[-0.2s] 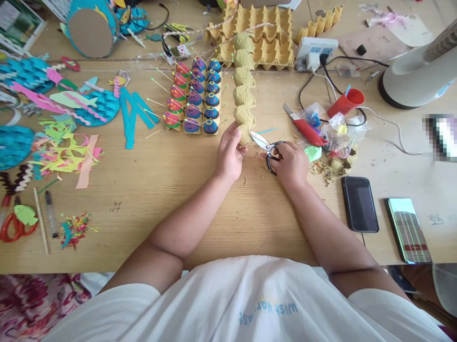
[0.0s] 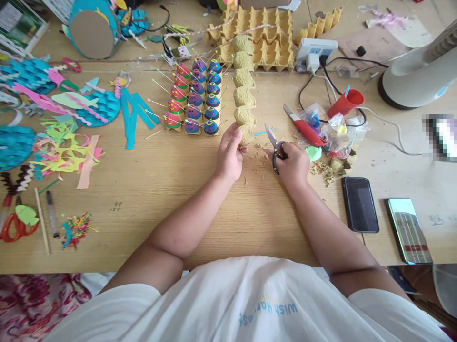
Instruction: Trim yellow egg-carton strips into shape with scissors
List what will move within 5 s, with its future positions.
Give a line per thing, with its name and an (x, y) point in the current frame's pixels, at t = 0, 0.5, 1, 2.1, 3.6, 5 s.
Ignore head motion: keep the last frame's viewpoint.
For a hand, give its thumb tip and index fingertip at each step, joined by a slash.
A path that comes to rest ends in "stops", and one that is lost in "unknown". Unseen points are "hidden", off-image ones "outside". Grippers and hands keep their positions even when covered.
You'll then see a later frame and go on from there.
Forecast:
yellow egg-carton strip: (243, 86) (242, 84) (247, 79) (200, 122) (200, 135) (199, 131)
black-handled scissors: (276, 148) (279, 146) (279, 145) (270, 147) (274, 146) (296, 139)
left hand: (238, 125)/(241, 118) (238, 125)/(240, 119) (247, 129)/(246, 121) (264, 144)/(247, 130) (265, 147)/(246, 134) (268, 152)/(248, 137)
right hand: (267, 147)/(279, 158) (268, 147)/(277, 152) (268, 148)/(274, 150) (261, 155)/(273, 157) (264, 149)/(277, 156) (279, 144)/(274, 144)

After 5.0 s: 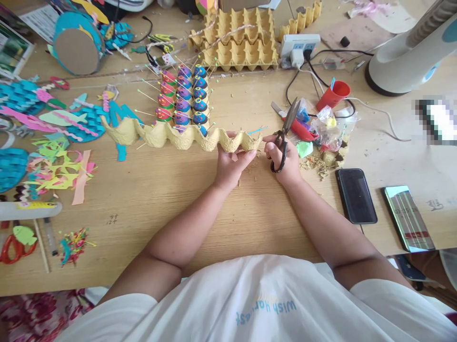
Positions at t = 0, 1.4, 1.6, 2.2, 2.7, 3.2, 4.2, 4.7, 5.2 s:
yellow egg-carton strip: (185, 137) (206, 151) (208, 150) (200, 155) (202, 153) (206, 154) (205, 156) (202, 157) (206, 157)
black-handled scissors: (283, 136) (290, 133) (287, 134) (263, 143) (262, 145) (265, 144) stops
left hand: (256, 152)/(236, 138) (238, 141)/(238, 133) (235, 138)/(235, 131) (211, 133)/(231, 131) (213, 135)/(241, 143) (221, 137)/(247, 147) (221, 137)/(245, 144) (218, 137)/(242, 143) (222, 141)/(243, 144)
right hand: (266, 142)/(263, 143) (278, 131)/(269, 142) (273, 136)/(267, 145) (255, 153)/(260, 148) (250, 155)/(264, 151) (252, 151)/(267, 152) (251, 147)/(265, 156) stops

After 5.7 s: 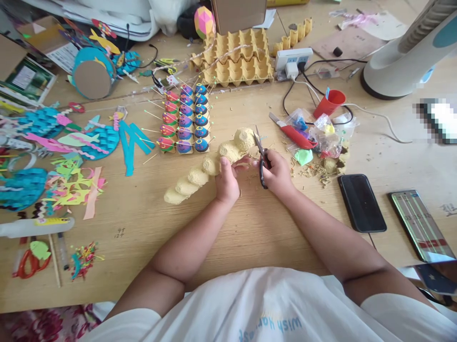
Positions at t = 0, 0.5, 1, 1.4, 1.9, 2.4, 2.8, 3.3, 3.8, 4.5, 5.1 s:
yellow egg-carton strip: (205, 171) (207, 171) (204, 172) (209, 169) (216, 160) (211, 159) stops
black-handled scissors: (262, 155) (262, 154) (263, 155) (280, 145) (280, 148) (271, 154) (260, 156) (260, 156) (261, 156) (263, 156) (259, 160)
left hand: (219, 153)/(243, 154) (221, 153)/(245, 157) (221, 153)/(241, 161) (229, 155)/(237, 155) (218, 145)/(246, 156) (218, 145)/(235, 149) (214, 145)/(234, 149) (213, 146)/(235, 148) (216, 145)/(236, 150) (212, 146)/(232, 149) (212, 146)/(233, 152)
right hand: (250, 160)/(266, 166) (250, 160)/(264, 167) (250, 159)/(265, 169) (266, 153)/(268, 160) (259, 160)/(264, 164) (251, 162)/(259, 160) (247, 166)/(259, 161) (249, 164)/(261, 164) (251, 160)/(264, 164) (250, 158)/(267, 169) (246, 164)/(262, 168)

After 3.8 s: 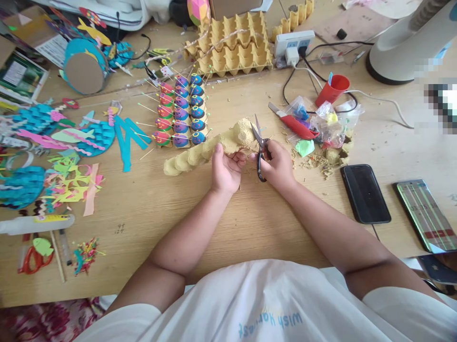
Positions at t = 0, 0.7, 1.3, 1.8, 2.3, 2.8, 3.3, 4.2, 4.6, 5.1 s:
left hand: (212, 137)/(234, 142) (209, 138)/(230, 141) (208, 138)/(230, 144) (202, 138)/(225, 145) (199, 140)/(224, 150) (202, 144)/(225, 147) (203, 145)/(227, 151) (201, 144)/(222, 149) (200, 145)/(224, 151) (203, 146)/(226, 147)
right hand: (249, 152)/(264, 156) (249, 150)/(266, 161) (245, 155)/(261, 160) (244, 157)/(264, 162) (242, 159)/(263, 162) (243, 160)/(256, 159) (241, 160)/(259, 160) (251, 148)/(268, 159) (244, 156)/(259, 158) (243, 158)/(264, 161)

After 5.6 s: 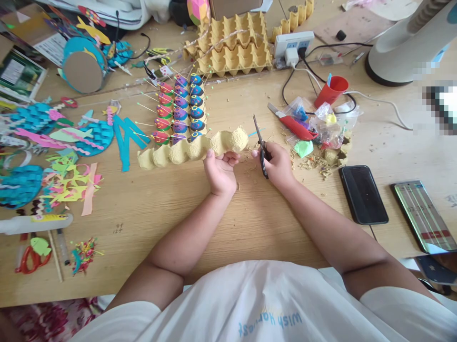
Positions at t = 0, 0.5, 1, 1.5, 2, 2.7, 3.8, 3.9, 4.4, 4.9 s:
yellow egg-carton strip: (194, 149) (187, 151) (191, 150) (192, 150) (194, 151) (199, 159) stops
left hand: (204, 146)/(223, 149) (207, 148)/(219, 153) (204, 146)/(223, 151) (204, 146)/(223, 154) (205, 142)/(223, 152) (212, 143)/(234, 156) (211, 143)/(232, 158) (210, 142)/(232, 156) (209, 143)/(235, 151) (211, 143)/(239, 147)
right hand: (247, 149)/(264, 159) (242, 157)/(264, 161) (247, 150)/(263, 160) (241, 158)/(261, 161) (247, 152)/(260, 161) (250, 148)/(257, 155) (245, 153)/(259, 158) (245, 152)/(261, 159) (249, 148)/(259, 159) (249, 154)/(258, 154)

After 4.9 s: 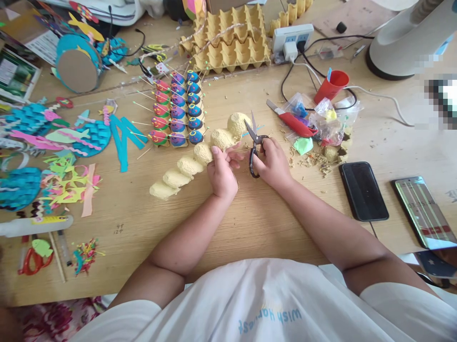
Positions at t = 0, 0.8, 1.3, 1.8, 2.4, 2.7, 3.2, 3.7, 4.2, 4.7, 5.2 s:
yellow egg-carton strip: (197, 159) (198, 160) (198, 159) (197, 158) (201, 161) (201, 160) (203, 160) (204, 160) (204, 160) (212, 152) (213, 153)
black-handled scissors: (255, 143) (256, 143) (265, 139) (261, 143) (258, 147) (258, 147) (260, 145) (260, 145) (260, 144) (275, 135) (268, 142)
left hand: (209, 142)/(237, 145) (210, 142)/(238, 147) (212, 142)/(237, 149) (209, 141)/(232, 146) (217, 144)/(234, 151) (218, 144)/(235, 151) (221, 146)/(237, 152) unknown
right hand: (248, 153)/(257, 152) (247, 149)/(259, 154) (252, 141)/(266, 156) (267, 136)/(244, 161) (267, 132)/(237, 162) (265, 132)/(238, 160) (273, 131)/(241, 160) (274, 133)/(244, 160) (267, 137)/(253, 162) (273, 130)/(259, 152) (265, 143)/(254, 160)

